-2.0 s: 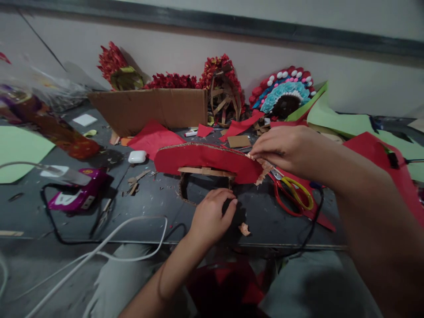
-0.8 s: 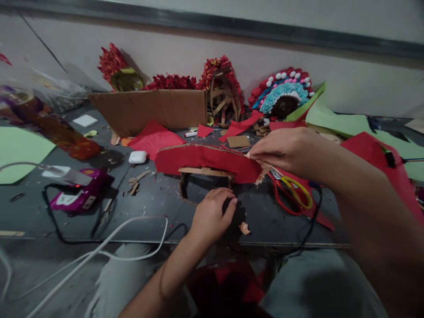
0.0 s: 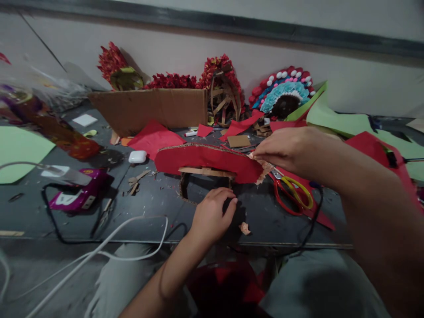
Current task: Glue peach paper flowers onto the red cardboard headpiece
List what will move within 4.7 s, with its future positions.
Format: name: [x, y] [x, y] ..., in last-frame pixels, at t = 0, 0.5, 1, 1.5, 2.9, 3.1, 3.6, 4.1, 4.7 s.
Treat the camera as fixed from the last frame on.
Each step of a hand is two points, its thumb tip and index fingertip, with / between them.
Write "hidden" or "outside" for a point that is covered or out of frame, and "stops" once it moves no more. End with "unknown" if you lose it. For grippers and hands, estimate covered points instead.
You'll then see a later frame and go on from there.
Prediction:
blue hot glue gun: hidden hidden hidden hidden [309, 162] [312, 159] [325, 138] [299, 147] [295, 147]
right hand: [259, 155]/[255, 159] [257, 157]/[254, 163] [260, 152]/[250, 157] [261, 151]/[252, 157] [305, 171]/[310, 175] [308, 169]/[312, 167] [298, 160]/[315, 147] [285, 165]/[297, 154] [288, 165]/[295, 153]

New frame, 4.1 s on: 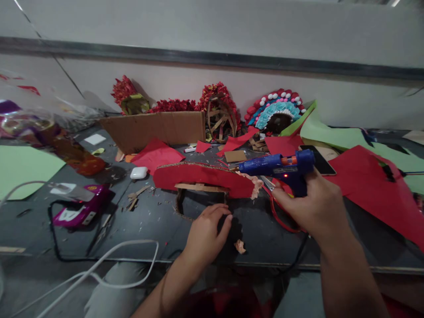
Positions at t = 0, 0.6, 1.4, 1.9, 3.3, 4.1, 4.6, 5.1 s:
blue hot glue gun: [282, 167] [279, 167] [282, 167] [282, 167] [321, 159] [298, 201] stops
peach paper flower: [240, 246] [240, 246] [240, 246] [240, 246] [241, 245] [238, 234] [236, 227] [243, 226]
left hand: [229, 216]/[232, 216] [229, 217]/[232, 216] [230, 216]/[232, 215] [229, 216]/[233, 215] [247, 258]/[246, 248] [243, 224]/[245, 234] [243, 225]/[244, 228] [243, 228]/[245, 225]
right hand: [274, 183]/[285, 172] [277, 182]/[283, 171] [282, 183]/[285, 172] [283, 184]/[287, 177] [310, 174]/[326, 169] [240, 241]/[229, 225] [243, 229]/[234, 218] [246, 227]/[238, 215]

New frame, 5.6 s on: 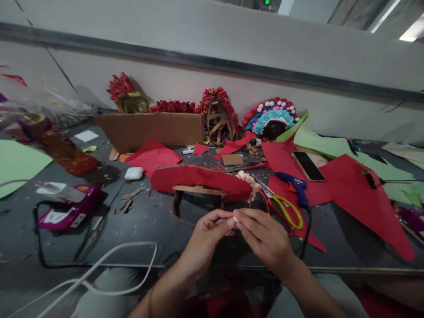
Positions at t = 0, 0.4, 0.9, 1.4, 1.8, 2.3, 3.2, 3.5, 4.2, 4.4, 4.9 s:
peach paper flower: [234, 221] [231, 166] [229, 174] [228, 174] [229, 174] [230, 174] [232, 173] [232, 173] [232, 173] [232, 174] [233, 163]
left hand: [235, 220]/[236, 220] [231, 225]/[234, 222] [231, 225]/[233, 222] [231, 226]/[233, 222] [231, 226]/[233, 222] [231, 226]/[233, 223] [231, 228]/[232, 223] [231, 228]/[232, 223] [231, 227]/[231, 222] [231, 227]/[231, 222] [228, 224]/[231, 221]
right hand: [245, 225]/[235, 214] [238, 166]/[229, 166] [234, 174]/[227, 175] [237, 171]/[229, 177] [240, 170]/[229, 177] [240, 171]/[230, 177] [244, 170]/[233, 176] [241, 170]/[232, 175] [241, 170]/[230, 175] [239, 171]/[230, 175] [308, 179]/[304, 176]

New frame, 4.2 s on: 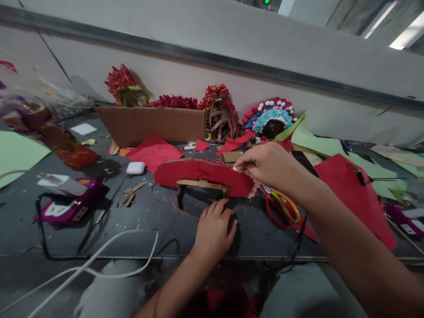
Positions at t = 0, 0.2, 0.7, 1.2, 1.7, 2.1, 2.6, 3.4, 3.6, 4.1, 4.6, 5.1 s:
peach paper flower: [236, 168] [236, 168] [236, 157] stops
black smartphone: [305, 163] [305, 163] [305, 163] [305, 163] [305, 163] [305, 163] [305, 163] [302, 160] [299, 161] [294, 162] stops
left hand: [233, 220]/[233, 215] [233, 220]/[233, 216] [230, 217]/[233, 214] [219, 206]/[220, 200] [220, 204]/[221, 197] [220, 203]/[223, 194] [220, 202]/[222, 197] [218, 202]/[219, 199] [218, 202]/[218, 198] [222, 201]/[221, 198] [228, 202]/[221, 198] [228, 201]/[223, 198]
right hand: [245, 165]/[235, 170] [243, 166]/[234, 170] [309, 173]/[304, 171] [265, 205]/[277, 222] [250, 234]/[256, 243] [273, 256]/[278, 269] [343, 239]/[335, 249] [300, 169]/[316, 163] [298, 169]/[314, 162] [308, 163]/[309, 160] [306, 159]/[310, 153] [305, 151]/[309, 148]

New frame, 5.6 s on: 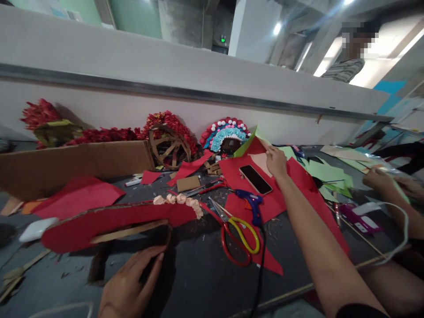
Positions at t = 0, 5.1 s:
red cardboard headpiece: [125, 224] [120, 238]
peach paper sheet: [260, 162] [254, 230]
light green paper sheet: [273, 148] [291, 181]
left hand: [163, 259]/[165, 250] outside/[194, 316]

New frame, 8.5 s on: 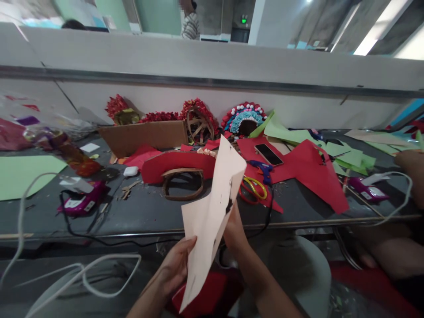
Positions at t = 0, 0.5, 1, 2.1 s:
peach paper sheet: [212, 216] [195, 202] [197, 208] [196, 202]
right hand: [211, 214]/[224, 186] [195, 226]/[217, 192] [208, 226]/[224, 198] [237, 185]/[235, 176]

